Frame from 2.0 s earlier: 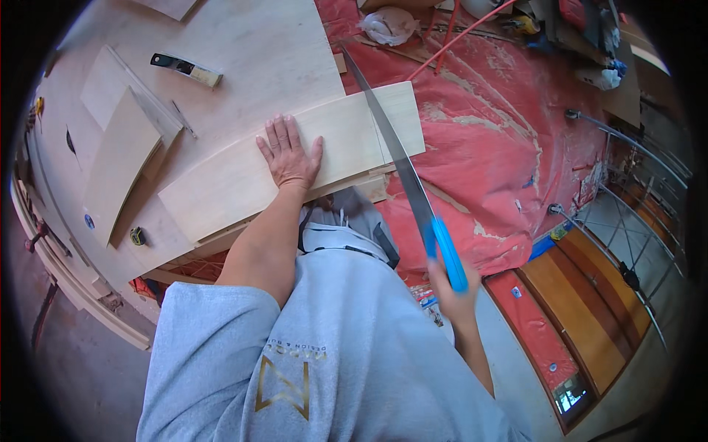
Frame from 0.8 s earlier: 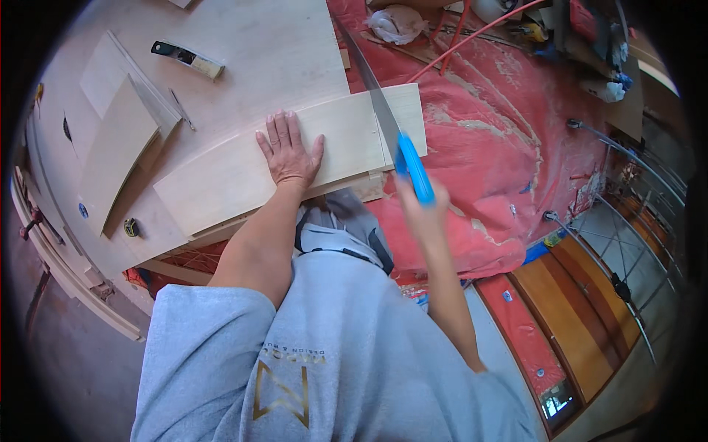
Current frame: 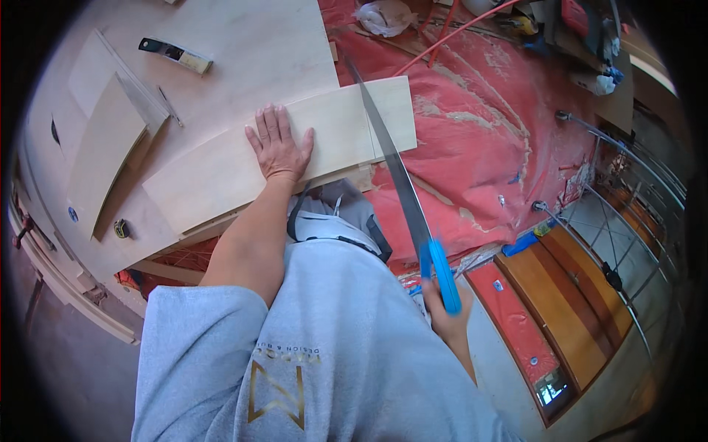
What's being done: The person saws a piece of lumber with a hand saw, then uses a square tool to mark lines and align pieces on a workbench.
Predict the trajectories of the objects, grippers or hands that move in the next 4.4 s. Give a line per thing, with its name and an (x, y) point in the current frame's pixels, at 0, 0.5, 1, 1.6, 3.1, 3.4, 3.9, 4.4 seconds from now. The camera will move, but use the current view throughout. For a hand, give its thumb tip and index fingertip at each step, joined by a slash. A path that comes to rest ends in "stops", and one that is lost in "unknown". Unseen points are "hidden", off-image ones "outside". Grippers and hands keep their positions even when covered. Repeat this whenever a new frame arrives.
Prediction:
hand saw with blue handle: (405, 190) (383, 123) (375, 90) (381, 137) (380, 111) (414, 229) (401, 201) (379, 117)
right hand: (425, 286)/(427, 291) (394, 175)/(399, 190) (381, 142)/(388, 156) (391, 195)/(395, 208) (386, 151)/(390, 164) (430, 317)/(431, 320) (415, 277)/(418, 285) (384, 163)/(390, 177)

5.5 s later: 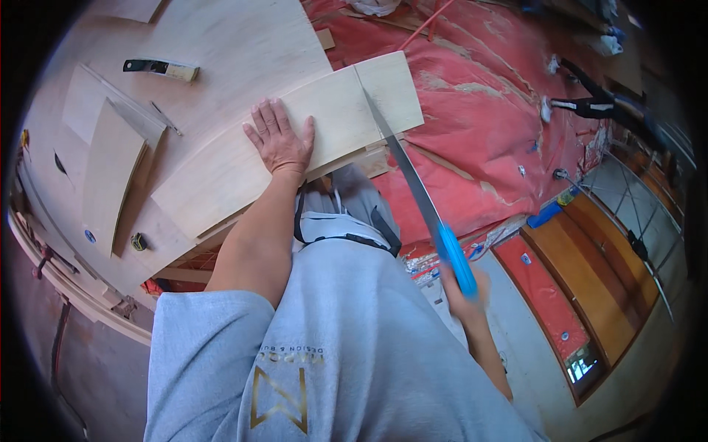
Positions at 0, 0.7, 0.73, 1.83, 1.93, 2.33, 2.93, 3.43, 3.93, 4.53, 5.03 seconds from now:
hand saw with blue handle: (414, 182) (396, 160) (387, 133) (495, 253) (485, 240) (448, 182) (434, 167) (421, 150) (458, 238) (424, 160) (451, 222)
left hand: (310, 121)/(273, 99) (308, 121)/(270, 99) (312, 120)/(274, 97) (296, 110)/(258, 92) (295, 111)/(257, 92) (296, 111)/(258, 91) (297, 112)/(260, 92) (304, 114)/(266, 93) (299, 109)/(262, 90) (301, 105)/(264, 86) (269, 174)/(240, 132)
right hand: (441, 266)/(444, 271) (430, 251)/(435, 260) (420, 219)/(425, 230) (441, 307)/(447, 307) (435, 295)/(441, 296) (409, 235)/(414, 234) (404, 215)/(409, 216) (400, 190)/(404, 194) (433, 281)/(435, 283) (415, 187)/(417, 189) (444, 210)/(426, 215)

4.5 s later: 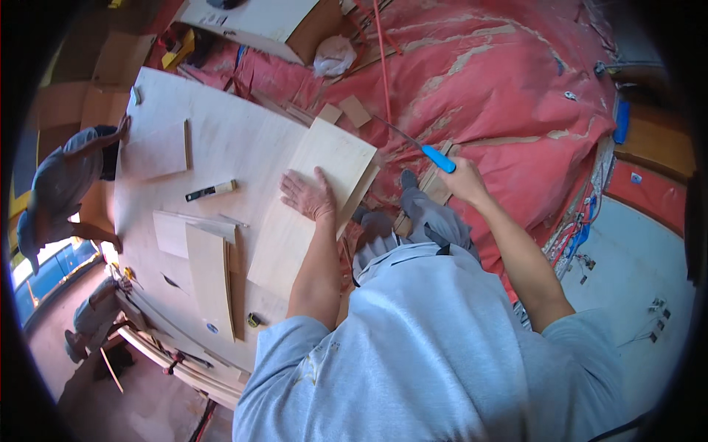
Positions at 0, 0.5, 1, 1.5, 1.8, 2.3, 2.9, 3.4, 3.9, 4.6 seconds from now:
hand saw with blue handle: (414, 143) (482, 177) (303, 117) (230, 123) (235, 134) stops
stacked long pale plywood boards: (311, 206) (311, 206) (296, 226) (312, 216) (308, 215) (308, 204) (307, 189) (321, 216) (319, 209) (335, 202)
long narrow hand tool with black grip: (210, 190) (210, 190) (210, 190) (210, 190) (210, 190) (210, 190) (210, 190) (210, 190) (214, 187) (342, 103)
left hand: (318, 169)/(286, 172) (328, 231)/(289, 210) (324, 237)/(289, 224) (284, 275)/(273, 282) (283, 273)/(277, 281) (255, 280)/(282, 290) (241, 282)/(266, 276) (278, 277)/(277, 284) (329, 216)/(322, 209) (365, 155)/(329, 147)
right hand: (438, 170)/(444, 171) (480, 173)/(472, 190) (331, 200)/(340, 177) (274, 175)/(269, 155) (366, 126)/(377, 115) (328, 79)/(363, 94) (337, 101)/(342, 101) (344, 117)/(344, 110) (226, 190)/(229, 177) (344, 105)/(351, 107)

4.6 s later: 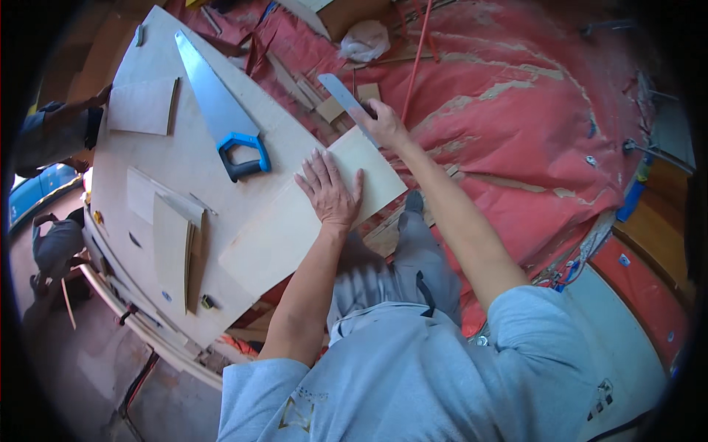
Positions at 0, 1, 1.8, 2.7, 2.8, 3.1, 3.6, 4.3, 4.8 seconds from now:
stacked long pale plywood boards: (312, 215) (314, 214) (314, 214) (314, 214) (314, 214) (311, 212) (288, 210) (315, 203) (314, 212)
long narrow hand tool with black grip: (351, 108) (399, 145) (349, 106) (421, 174) (422, 173) (442, 175) (453, 163) (396, 133) (328, 104)
left hand: (359, 172)/(322, 152) (359, 169)/(324, 151) (362, 168)/(325, 150) (361, 169)/(323, 149) (360, 169)/(322, 150) (372, 205)/(357, 167) (332, 186)/(325, 169) (327, 144)/(315, 125) (348, 147)/(316, 131)
right hand: (353, 110)/(361, 112) (407, 151)/(407, 150) (358, 112)/(367, 114) (428, 177)/(430, 180) (429, 173)/(431, 177) (445, 176)/(446, 182) (451, 161)/(444, 169) (399, 132)/(396, 141) (333, 109)/(341, 113)

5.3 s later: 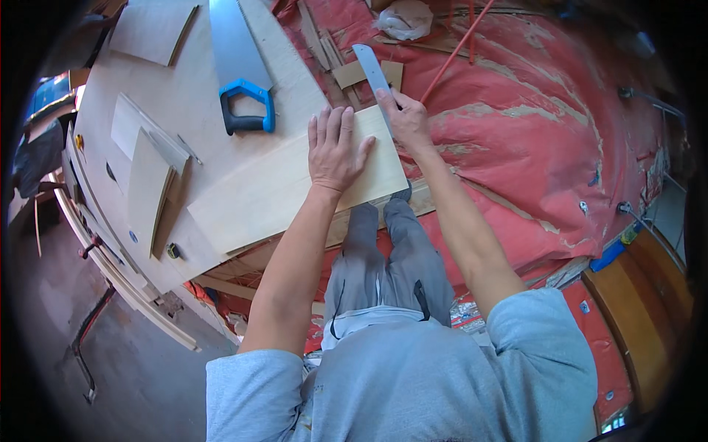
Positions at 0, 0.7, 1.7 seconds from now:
long narrow hand tool with black grip: (377, 84) (399, 132) (490, 205)
left hand: (371, 138)/(347, 109) (371, 135)/(349, 106) (360, 197)/(349, 152)
right hand: (380, 93)/(382, 99) (403, 146)/(406, 146) (495, 210)/(484, 211)

